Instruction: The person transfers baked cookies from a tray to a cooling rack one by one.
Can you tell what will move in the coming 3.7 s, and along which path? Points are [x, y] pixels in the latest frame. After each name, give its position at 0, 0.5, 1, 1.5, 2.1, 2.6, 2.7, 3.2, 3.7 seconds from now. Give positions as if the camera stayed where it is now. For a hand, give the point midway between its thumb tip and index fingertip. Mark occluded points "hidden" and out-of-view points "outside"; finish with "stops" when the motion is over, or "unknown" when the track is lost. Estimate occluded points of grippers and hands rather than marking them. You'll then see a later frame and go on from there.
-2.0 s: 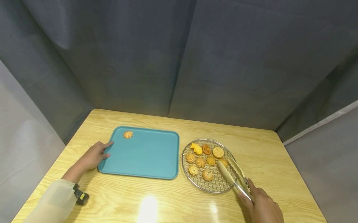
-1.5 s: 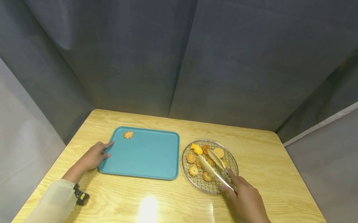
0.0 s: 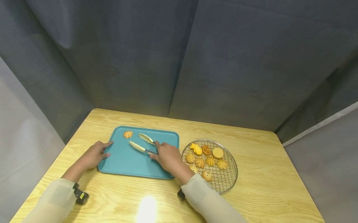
metal tongs with cream tips: [145, 145] [137, 140] [138, 140] [140, 141] [142, 142] [145, 144] [146, 145] [151, 148] [158, 154]
golden flower-shaped cookie: [128, 134] [128, 134] [130, 134] [131, 135] [133, 137] [136, 138] [137, 139] [142, 141] [148, 147]
right hand: [159, 148] [150, 141] [151, 142] [153, 143] [156, 145] [159, 148] [160, 148] [165, 151] [172, 158]

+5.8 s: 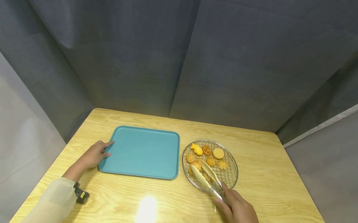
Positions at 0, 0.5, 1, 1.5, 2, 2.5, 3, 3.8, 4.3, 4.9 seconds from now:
metal tongs with cream tips: [209, 181] [226, 188] [233, 190] [233, 191] [234, 189] [240, 185] [246, 181] [252, 177] [256, 176] [254, 173]
golden flower-shaped cookie: [196, 165] [213, 171] [221, 173] [222, 176] stops
right hand: [222, 187] [236, 195] [244, 197] [245, 197] [246, 197] [251, 192] [255, 188] [260, 185] [264, 182] [261, 177]

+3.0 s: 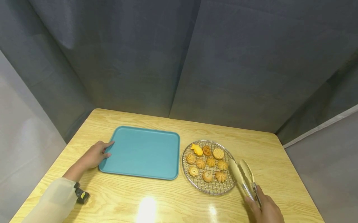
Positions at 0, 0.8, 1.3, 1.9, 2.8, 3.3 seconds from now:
metal tongs with cream tips: [246, 181] [252, 178] [256, 176] [254, 173] stops
right hand: [255, 188] [260, 185] [264, 182] [261, 177] stops

